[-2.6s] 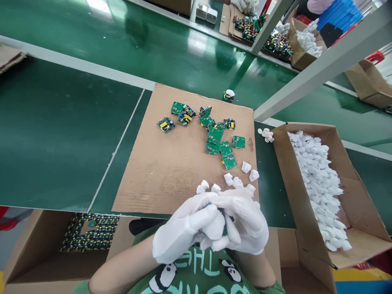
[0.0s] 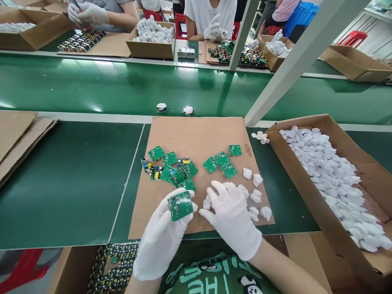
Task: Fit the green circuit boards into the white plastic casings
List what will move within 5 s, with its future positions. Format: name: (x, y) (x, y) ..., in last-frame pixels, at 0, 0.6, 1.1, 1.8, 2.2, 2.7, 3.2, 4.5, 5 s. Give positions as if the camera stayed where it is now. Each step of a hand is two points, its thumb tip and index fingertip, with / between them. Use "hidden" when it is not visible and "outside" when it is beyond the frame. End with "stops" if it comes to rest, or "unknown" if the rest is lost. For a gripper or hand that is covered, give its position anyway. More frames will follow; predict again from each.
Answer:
green circuit board: (181, 206) (194, 210) (203, 204) (209, 204) (208, 209) (223, 231) (223, 229) (223, 231) (215, 235)
white plastic casing: (208, 202) (228, 211) (220, 201) (217, 211) (219, 214) (216, 228) (214, 227) (222, 240) (227, 244)
left hand: (170, 206)/(180, 192) (194, 214)/(202, 193) (217, 208)/(209, 195) (205, 201)/(211, 192) (217, 209)/(221, 197) (221, 210)/(218, 229) (220, 218)/(222, 221) (224, 222)/(231, 230) (228, 239)/(236, 246)
right hand: (203, 207)/(208, 192) (220, 217)/(219, 202) (230, 207)/(225, 205) (225, 215)/(211, 213) (223, 218)/(214, 214) (223, 244)/(223, 219) (224, 250)/(220, 215) (232, 256)/(223, 232) (228, 256)/(218, 229)

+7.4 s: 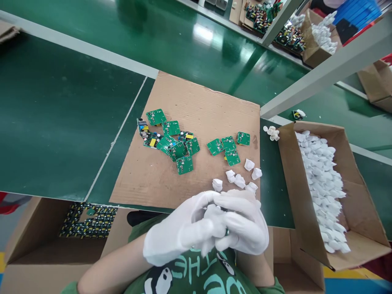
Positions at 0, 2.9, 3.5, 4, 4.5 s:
green circuit board: (224, 225) (45, 11) stops
white plastic casing: (215, 220) outside stops
green circuit board: (185, 164) (185, 164) (192, 171) (213, 194) (215, 193)
white plastic casing: hidden (237, 188) (235, 196) (229, 191) (223, 191)

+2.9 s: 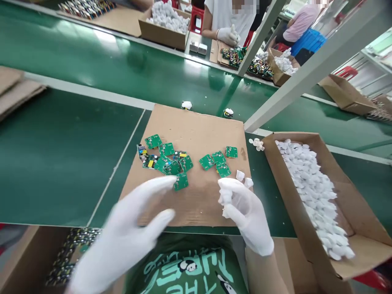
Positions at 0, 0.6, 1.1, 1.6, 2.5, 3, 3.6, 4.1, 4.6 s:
green circuit board: (181, 181) (186, 187) (202, 202) (203, 202) (196, 212) (204, 292) outside (215, 270) (216, 219)
white plastic casing: (225, 197) (224, 204) (216, 199) (211, 200) (198, 220) (199, 292) outside (209, 285) (212, 220)
right hand: (222, 202)/(220, 186) (223, 208)/(228, 211) (217, 205)/(218, 194) (214, 205)/(210, 199) (205, 222)/(201, 211) outside unknown

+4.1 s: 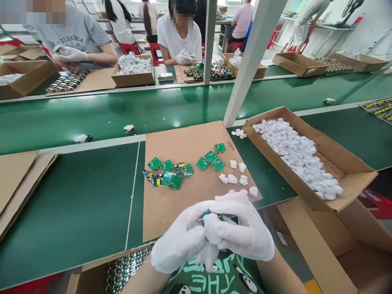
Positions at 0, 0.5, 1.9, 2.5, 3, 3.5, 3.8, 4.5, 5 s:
green circuit board: (214, 219) (214, 201) (237, 212) (191, 201) (189, 221) (191, 170) (192, 152) (194, 124) (194, 124)
white plastic casing: (212, 228) (211, 201) (230, 213) (196, 198) (175, 221) (193, 213) (202, 144) (193, 121) (193, 121)
green circuit board: (175, 182) (175, 182) (175, 182) (175, 182) (175, 182) (175, 182) (175, 182) (179, 186) (200, 231)
left hand: (212, 230)/(230, 218) (221, 192)/(223, 200) (239, 196)/(237, 218) (201, 200)/(205, 199) (168, 204)/(173, 228) (203, 207)/(205, 203) (182, 182)/(169, 170) (185, 189)/(178, 175) (198, 242)/(193, 218)
right hand: (220, 233)/(214, 232) (211, 207)/(210, 181) (246, 230)/(233, 197) (192, 205)/(185, 188) (168, 238)/(167, 204) (189, 230)/(179, 207) (201, 144)/(194, 141) (225, 162)/(225, 156) (238, 196)/(229, 179)

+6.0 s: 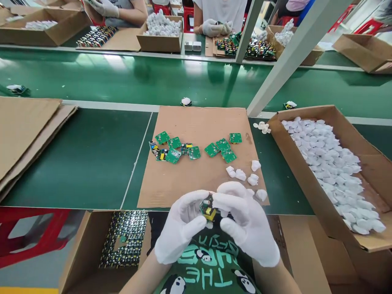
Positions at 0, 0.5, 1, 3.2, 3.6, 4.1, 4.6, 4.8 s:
green circuit board: (208, 210) (213, 208) (215, 210) (218, 233) (215, 239) (226, 239) (219, 235) (209, 232)
white plastic casing: (222, 204) (224, 208) (223, 209) (227, 238) (222, 237) (225, 250) (220, 238) (216, 234)
left hand: (207, 214)/(206, 194) (209, 215)/(208, 191) (213, 222)/(211, 197) (237, 247)/(245, 243) (235, 256)/(229, 250) (237, 250)/(227, 268) (238, 255)/(235, 259) (230, 259)/(233, 246)
right hand: (220, 214)/(215, 202) (224, 212)/(225, 202) (220, 219)/(224, 213) (229, 257)/(225, 230) (226, 250)/(222, 235) (221, 259)/(216, 236) unknown

